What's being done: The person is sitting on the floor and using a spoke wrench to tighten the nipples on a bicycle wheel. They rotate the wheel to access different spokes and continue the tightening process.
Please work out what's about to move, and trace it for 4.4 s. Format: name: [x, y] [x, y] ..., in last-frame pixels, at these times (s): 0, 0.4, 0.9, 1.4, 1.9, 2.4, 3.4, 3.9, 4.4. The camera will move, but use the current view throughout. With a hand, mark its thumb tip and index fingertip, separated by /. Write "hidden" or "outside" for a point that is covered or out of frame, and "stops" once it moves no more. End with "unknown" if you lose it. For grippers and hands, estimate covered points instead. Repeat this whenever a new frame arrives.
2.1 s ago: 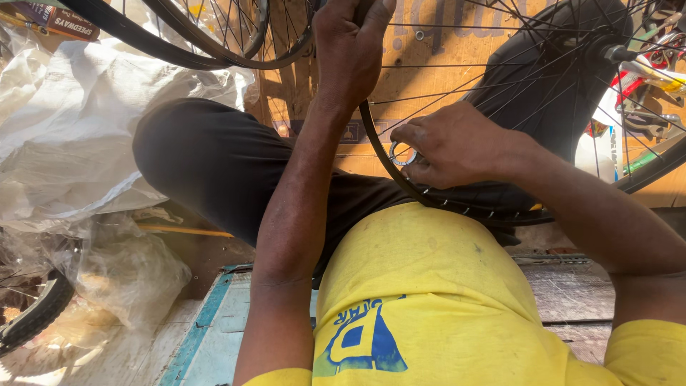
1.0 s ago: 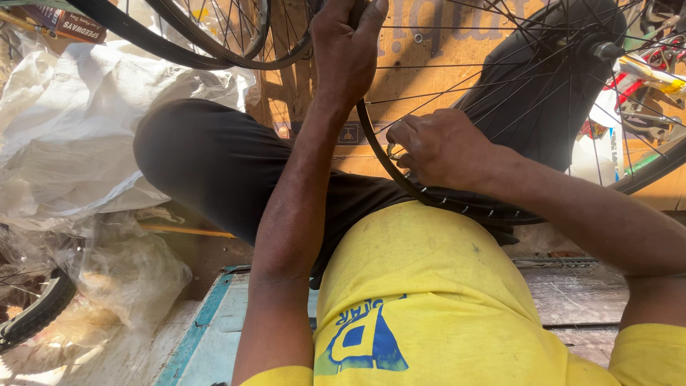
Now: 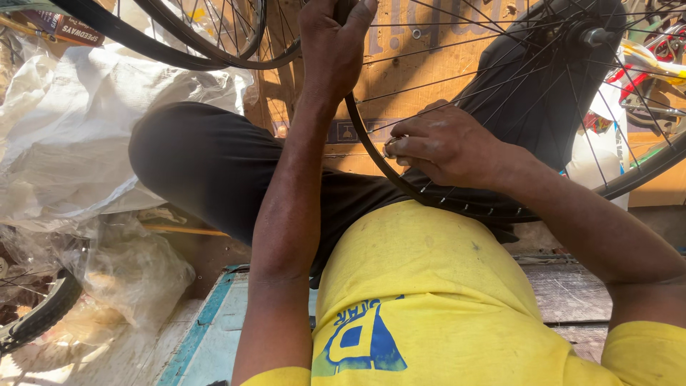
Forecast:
round metal spoke wrench: [391, 149] [393, 154] [392, 157] [391, 157] [391, 154] [413, 127] [395, 150] [398, 154] [401, 153]
left hand: outside/[358, 28] [370, 2]/[365, 20] outside/[364, 19] outside/[366, 16] [373, 0]/[368, 16] outside/[362, 6] outside/[357, 24] outside/[372, 17] outside/[373, 6]
right hand: [403, 163]/[392, 149] [412, 162]/[398, 143] [408, 161]/[408, 151] [401, 154]/[403, 147] [387, 154]/[389, 141] [416, 140]/[424, 133] [403, 162]/[398, 135] [404, 170]/[407, 161] [416, 167]/[410, 164]

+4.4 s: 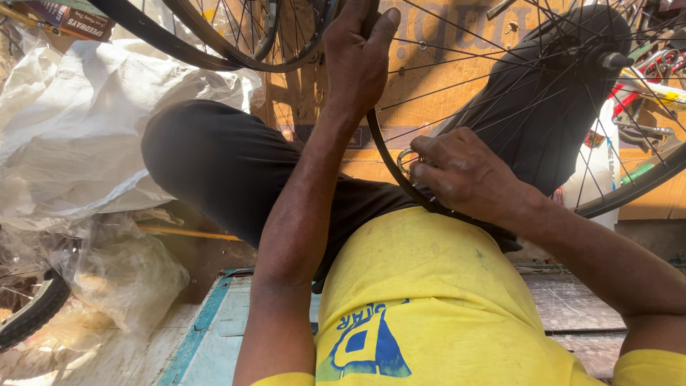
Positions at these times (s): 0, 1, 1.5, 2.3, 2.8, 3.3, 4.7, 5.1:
black spoked bicycle wheel without tire: [586, 60] [580, 58] [581, 57] [585, 63] [587, 62] [572, 52] [580, 54] [575, 59]
round metal spoke wrench: [408, 162] [399, 155] [402, 152] [400, 158] [403, 154] [420, 138] [405, 164] [400, 167]
left hand: [387, 6]/[387, 16] [379, 0]/[370, 32] [385, 2]/[375, 31] [389, 7]/[382, 24] [391, 3]/[381, 27] outside/[375, 16] outside/[370, 19] outside/[369, 28]
right hand: [423, 176]/[417, 173] [406, 147]/[403, 137] [408, 166]/[393, 135] [400, 161]/[402, 140] [410, 163]/[402, 141] [417, 156]/[426, 142] [412, 176]/[392, 151] [401, 161]/[399, 155]

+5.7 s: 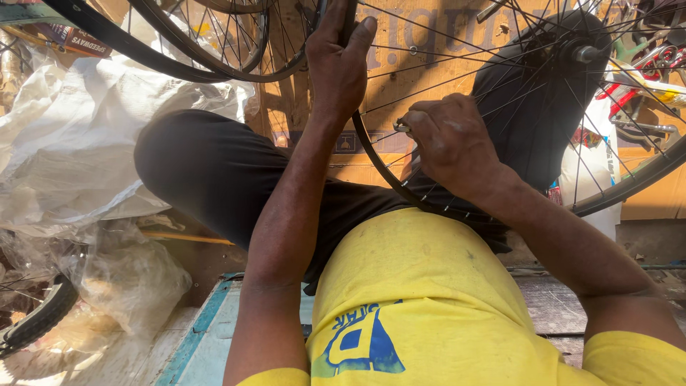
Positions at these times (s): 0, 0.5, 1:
round metal spoke wrench: [402, 127] [391, 154] [399, 158]
left hand: [370, 21]/outside [375, 8]/[363, 31] [377, 17]/[372, 15]
right hand: [412, 131]/[409, 122] [392, 167]/[392, 143] [408, 173]/[404, 165]

